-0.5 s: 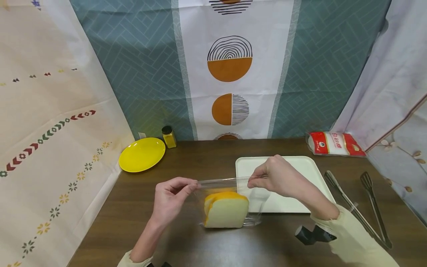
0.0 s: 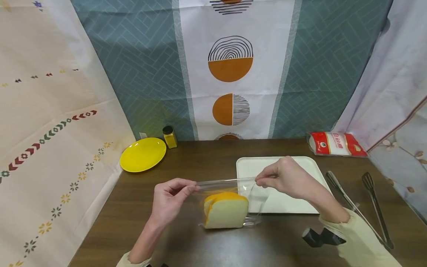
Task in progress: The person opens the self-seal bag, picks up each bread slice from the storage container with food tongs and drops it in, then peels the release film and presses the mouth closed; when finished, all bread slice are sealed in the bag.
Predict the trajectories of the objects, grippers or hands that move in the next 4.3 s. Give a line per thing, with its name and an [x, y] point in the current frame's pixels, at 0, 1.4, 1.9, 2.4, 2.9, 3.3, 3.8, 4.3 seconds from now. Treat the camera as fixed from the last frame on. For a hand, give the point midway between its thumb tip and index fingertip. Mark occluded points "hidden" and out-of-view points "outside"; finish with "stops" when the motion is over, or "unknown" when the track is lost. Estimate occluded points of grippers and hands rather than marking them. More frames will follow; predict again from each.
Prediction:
clear self-seal bag with bread slices: [229, 203] [208, 204] [201, 201] [202, 195] [203, 189] [206, 186] [206, 186] hidden
left hand: [193, 186] [175, 185] [164, 184] [167, 168] [171, 160] [175, 156] [179, 157] unknown
right hand: [256, 186] [260, 180] [234, 176] [229, 163] [228, 156] stops

